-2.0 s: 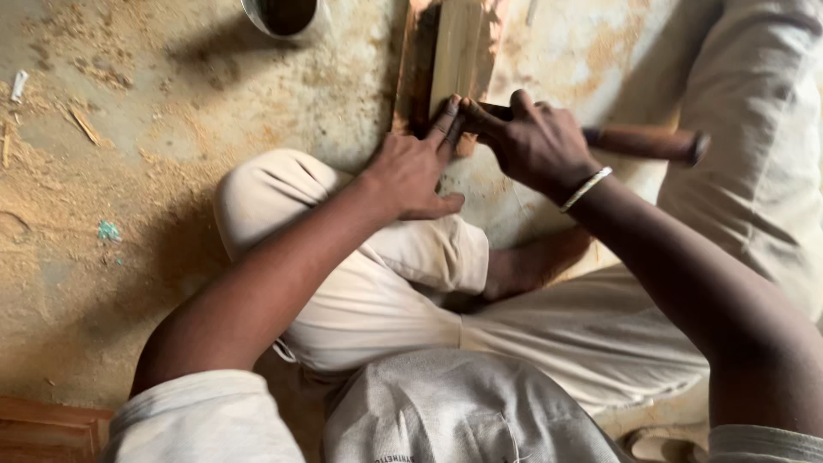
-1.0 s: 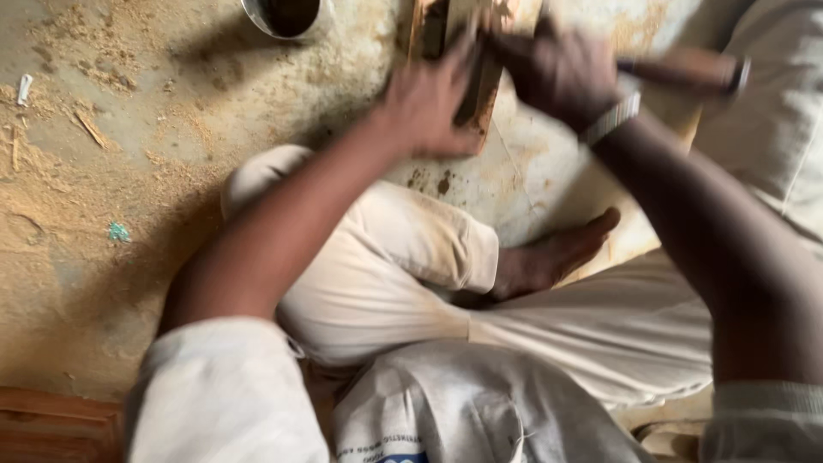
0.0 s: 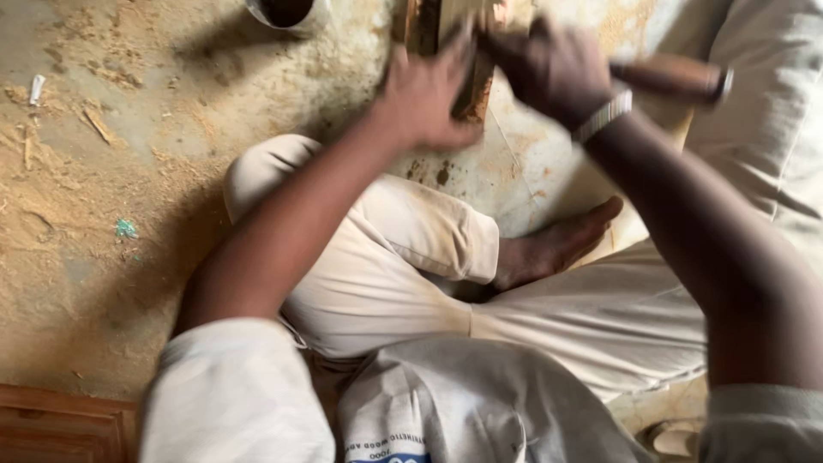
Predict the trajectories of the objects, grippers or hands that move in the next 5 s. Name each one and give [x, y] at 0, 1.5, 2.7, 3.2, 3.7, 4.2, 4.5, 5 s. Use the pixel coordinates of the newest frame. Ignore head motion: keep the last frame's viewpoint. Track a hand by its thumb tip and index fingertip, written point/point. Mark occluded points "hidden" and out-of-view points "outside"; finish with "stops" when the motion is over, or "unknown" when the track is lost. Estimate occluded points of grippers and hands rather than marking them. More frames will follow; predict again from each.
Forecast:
wide chisel with wooden handle: [604, 67] [608, 88] [610, 133] [613, 113] [628, 59] [647, 43] [620, 106] [632, 51]
left hand: [469, 147]/[460, 64] [469, 171]/[449, 89] [477, 204]/[469, 108] [476, 187]/[467, 102] [477, 153]/[471, 60] [487, 115]/[477, 38] [480, 158]/[474, 80] [496, 154]/[478, 75]
right hand: [502, 66]/[475, 44] [508, 74]/[475, 52] [513, 113]/[485, 91] [513, 99]/[488, 81] unknown

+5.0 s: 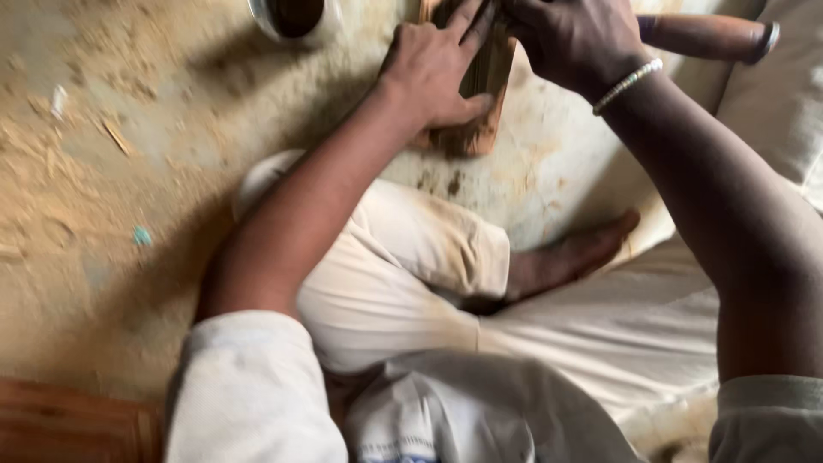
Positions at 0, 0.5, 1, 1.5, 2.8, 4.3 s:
wide chisel with wooden handle: [635, 26] [631, 67] [624, 91] [523, 248] [495, 216] [478, 213]
left hand: [494, 140]/[475, 57] [499, 145]/[473, 84] [499, 169]/[485, 104] [471, 225]/[482, 183] [482, 185]/[486, 117] [474, 136]/[467, 137]
right hand: [519, 86]/[485, 59] [519, 72]/[485, 50] [520, 85]/[491, 61] [529, 207]/[494, 204] [518, 173]/[485, 185] [490, 175]/[468, 191]

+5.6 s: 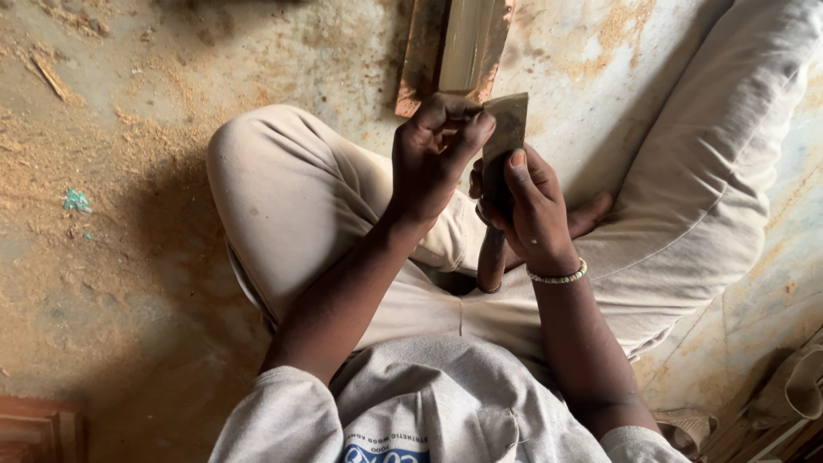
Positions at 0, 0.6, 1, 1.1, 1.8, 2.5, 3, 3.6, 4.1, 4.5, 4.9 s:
wide chisel with wooden handle: [498, 193] [492, 195] [494, 209] [499, 206] [493, 187] [495, 188] [488, 186] [489, 182] stops
left hand: [486, 121]/[483, 117] [476, 114]/[481, 107] [477, 134]/[481, 113] [484, 134]/[491, 112] [483, 114]/[476, 118] [477, 114]/[479, 103] [469, 100]/[474, 85] [493, 129]/[482, 120] [501, 135]/[481, 114] [474, 70]/[455, 72] [458, 88]/[443, 88]
right hand: [522, 151]/[491, 163] [517, 152]/[488, 168] [543, 182]/[486, 175] [529, 196]/[484, 172] [474, 189]/[502, 135] [476, 187]/[517, 117] [492, 184]/[487, 138] [494, 186]/[501, 134] [483, 187]/[488, 138] stops

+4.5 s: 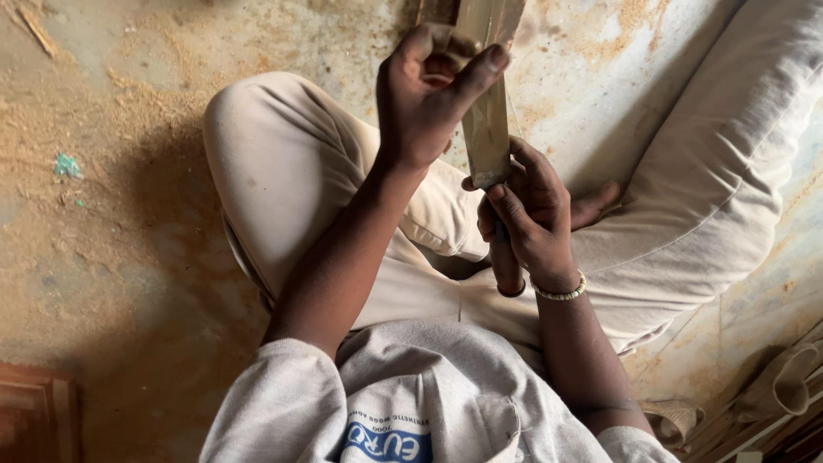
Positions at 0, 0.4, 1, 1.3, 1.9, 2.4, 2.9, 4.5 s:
wide chisel with wooden handle: [492, 180] [495, 174] [493, 178] [500, 174] [501, 173] [498, 177] [495, 179] outside
left hand: [494, 59]/[471, 60] [477, 77]/[458, 76] [451, 70]/[459, 74] [510, 151]/[497, 130] [514, 151]/[499, 117] [511, 125]/[495, 107] [496, 102]/[494, 71] [460, 45]/outside
right hand: [497, 185]/[503, 134] [499, 180]/[504, 130] [497, 185]/[505, 134] [502, 179]/[511, 131] [501, 182]/[518, 131] [494, 187]/[511, 135] [490, 193]/[504, 139] outside

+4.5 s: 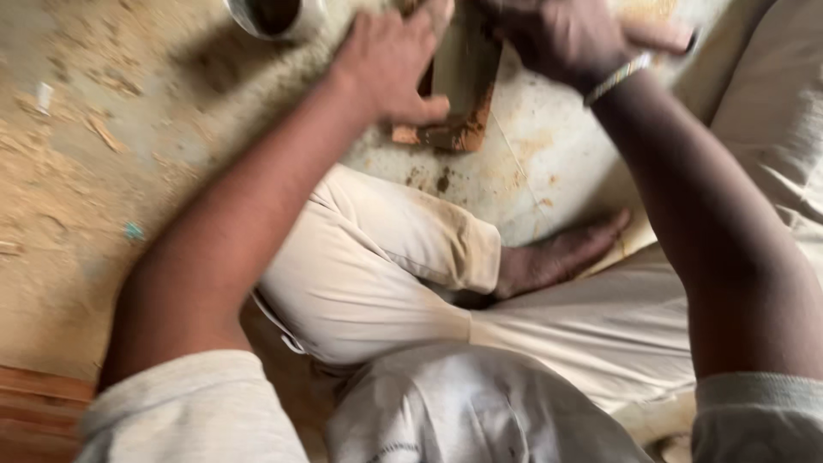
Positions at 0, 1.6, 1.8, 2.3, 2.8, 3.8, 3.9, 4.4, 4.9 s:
wide chisel with wooden handle: [576, 18] outside [584, 28] outside outside outside outside [544, 25] [543, 81]
left hand: [442, 114]/[432, 15] [472, 80]/outside [466, 135]/[454, 12] [474, 100]/outside [470, 88]/outside [448, 99]/outside [453, 81]/outside [565, 106]/outside [495, 175]/[474, 89]
right hand: [514, 42]/[494, 38] outside [526, 53]/[483, 8] [529, 19]/outside outside [488, 16]/outside [475, 11]/outside [421, 91]/[388, 63] [493, 94]/[471, 64]

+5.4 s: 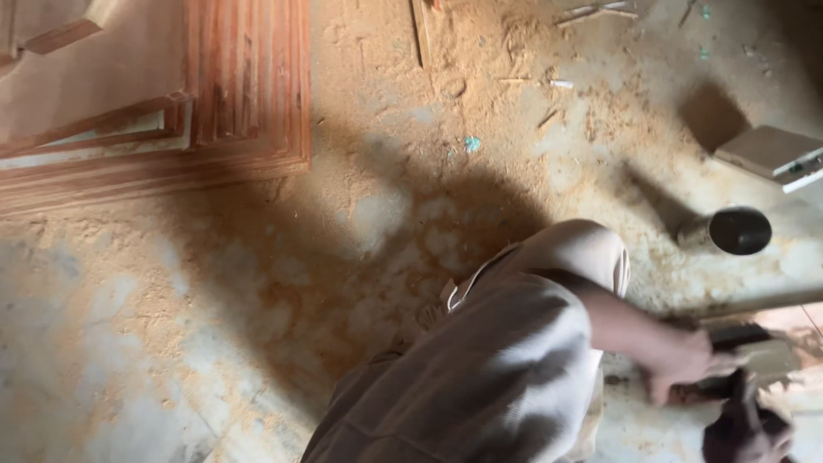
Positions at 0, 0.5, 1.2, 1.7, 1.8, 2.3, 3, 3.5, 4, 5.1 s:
wide chisel with wooden handle: [766, 427] [736, 432] [816, 426] [796, 398] outside outside outside outside outside outside
left hand: [655, 409]/[731, 365] [662, 404]/[741, 360] [672, 395]/[756, 363] [647, 371]/[662, 331] [670, 362]/[721, 316] [752, 389]/outside [742, 394]/outside [761, 397]/outside [763, 401]/outside [735, 401]/outside
right hand: [722, 389]/[739, 362] [729, 377]/[742, 347] [756, 399]/[767, 369] [735, 367]/[743, 320] [762, 361]/[772, 318] outside outside outside outside outside

